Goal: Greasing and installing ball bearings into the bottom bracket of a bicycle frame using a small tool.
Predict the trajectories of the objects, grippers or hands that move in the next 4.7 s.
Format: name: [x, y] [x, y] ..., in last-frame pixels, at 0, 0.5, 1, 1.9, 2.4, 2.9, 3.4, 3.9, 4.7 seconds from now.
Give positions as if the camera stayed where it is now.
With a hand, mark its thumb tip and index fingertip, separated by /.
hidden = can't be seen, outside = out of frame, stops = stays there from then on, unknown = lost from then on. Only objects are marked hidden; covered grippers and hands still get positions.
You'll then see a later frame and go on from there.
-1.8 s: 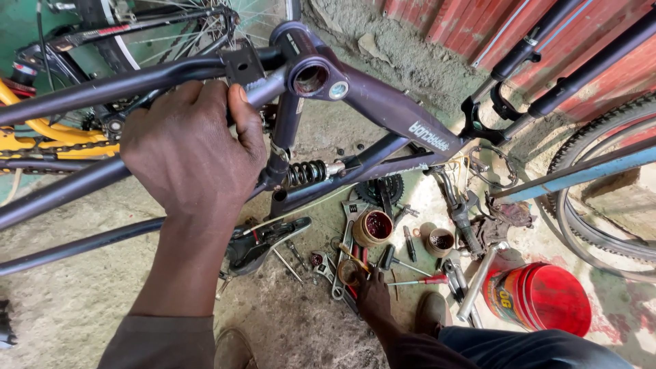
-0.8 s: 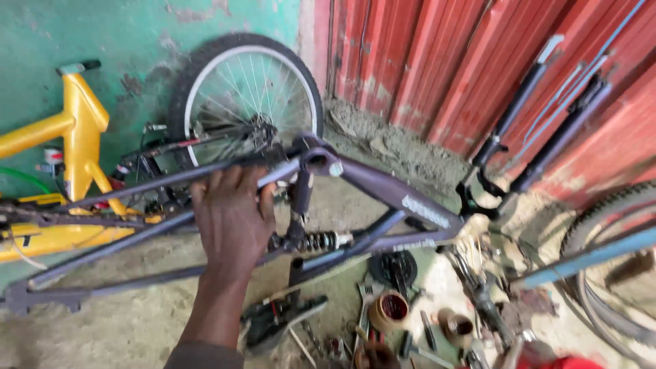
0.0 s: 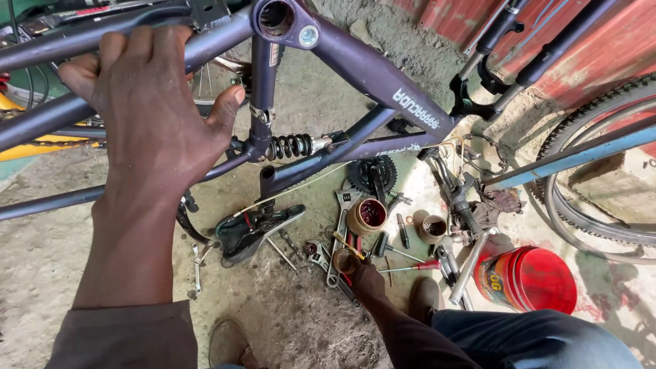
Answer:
purple Barracuda bicycle frame: [354, 64] [359, 61] [364, 63] [379, 74] [381, 77] [391, 72] [380, 80] [373, 78] [335, 54]
left hand: [236, 82]/[184, 37] [240, 86]/[191, 39] [180, 84]/[195, 38] [184, 90]/[195, 42] [196, 88]/[199, 40] [212, 90]/[213, 41] [220, 88]/[203, 87] [211, 102]/[196, 92] [174, 48]/[146, 60]
right hand: [349, 271]/[351, 254] [355, 272]/[360, 273] [324, 221]/[322, 224] [274, 86]/[287, 18] [282, 73]/[291, 40] [291, 76]/[303, 31] [338, 163]/[385, 104] [353, 149]/[403, 84] [371, 173]/[409, 107]

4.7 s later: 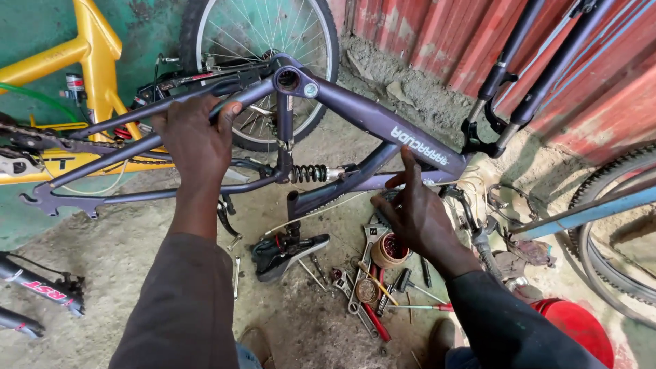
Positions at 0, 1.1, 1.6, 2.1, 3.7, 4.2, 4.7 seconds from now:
left hand: [241, 105]/[222, 112] [242, 111]/[211, 126] [262, 112]/[232, 129] [260, 117]/[228, 131] [241, 117]/[232, 101] [225, 113]/[224, 91] [223, 116]/[222, 100]
right hand: [374, 198]/[408, 149] [293, 292]/[299, 277] [291, 297]/[297, 283] [305, 275]/[313, 267] [368, 320]/[373, 303] unknown

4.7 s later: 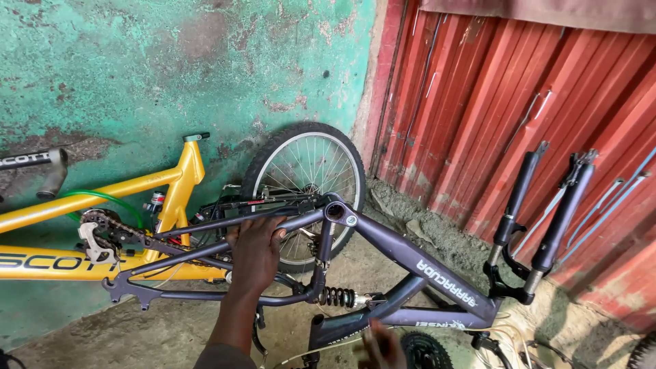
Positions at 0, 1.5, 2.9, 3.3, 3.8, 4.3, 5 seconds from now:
left hand: [283, 227]/[284, 215] [285, 227]/[286, 218] [286, 228]/[287, 220] [284, 229]/[284, 219] [285, 228]/[280, 221] [282, 232]/[287, 217] [277, 228]/[273, 224]
right hand: [366, 336]/[367, 329] [343, 238]/[348, 219] [330, 238]/[345, 221] [332, 273]/[349, 233] outside outside outside

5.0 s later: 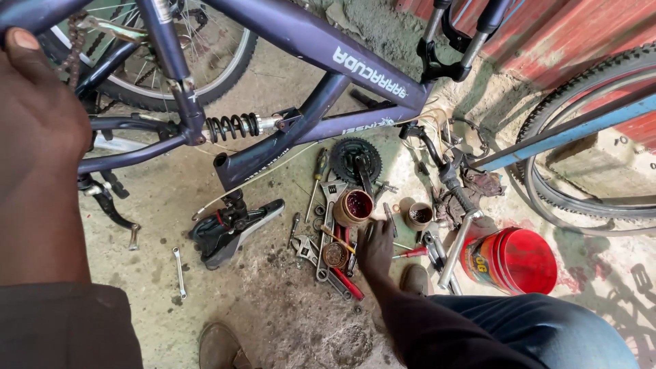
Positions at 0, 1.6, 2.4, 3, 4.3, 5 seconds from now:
left hand: [21, 40]/[30, 38] [32, 101]/outside [72, 117]/[7, 33] [81, 119]/[14, 34] [84, 113]/[16, 38] [76, 86]/[41, 45]
right hand: [360, 228]/[370, 223] [282, 195]/[275, 196] [100, 8]/outside outside [125, 45]/outside [356, 225]/[374, 209]

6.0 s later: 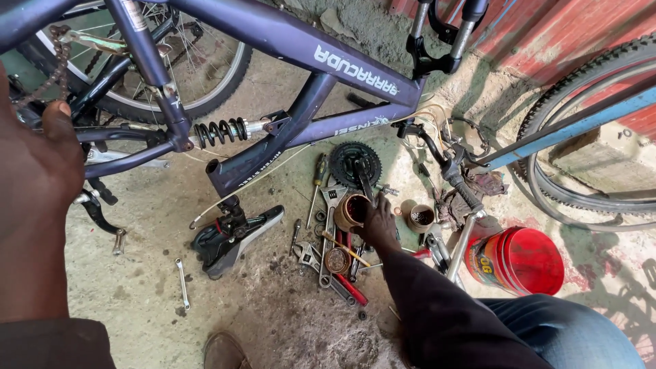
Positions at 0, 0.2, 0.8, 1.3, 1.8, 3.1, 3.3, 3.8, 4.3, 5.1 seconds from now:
purple Barracuda bicycle frame: [244, 18] [244, 24] [250, 24] [250, 27] [261, 14] [258, 19] [265, 27] [271, 27] [266, 38] [276, 40]
left hand: [54, 102]/[3, 53] [57, 103]/outside [59, 89]/outside [66, 93]/outside [83, 109]/[0, 20] [83, 110]/[1, 29] [86, 112]/[15, 35] [82, 121]/[20, 43] [83, 124]/[25, 46] [87, 137]/[41, 52]
right hand: [353, 232]/[367, 199] [363, 234]/[370, 223] [345, 273]/[345, 257] [351, 264]/[350, 263] [346, 254]/[338, 245] [262, 200]/[253, 192] [236, 164]/[229, 153] [184, 72]/[179, 40] [180, 88]/[167, 85] [158, 38]/[166, 3]

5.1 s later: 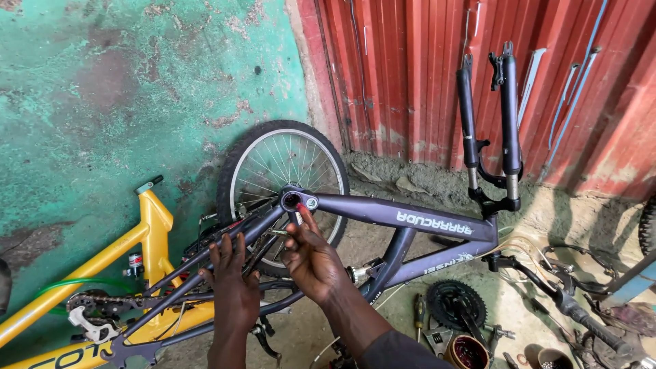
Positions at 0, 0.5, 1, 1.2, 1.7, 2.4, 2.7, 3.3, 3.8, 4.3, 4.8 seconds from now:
right hand: [302, 226]/[302, 205] [280, 203]/[284, 203] [279, 199]/[282, 201] [280, 201]/[283, 202] [280, 201]/[282, 200] [279, 202]/[281, 202] [276, 204]/[277, 203] [273, 207]/[272, 210] [273, 207]/[273, 210] [273, 205]/[272, 210] [282, 220]/[291, 199]

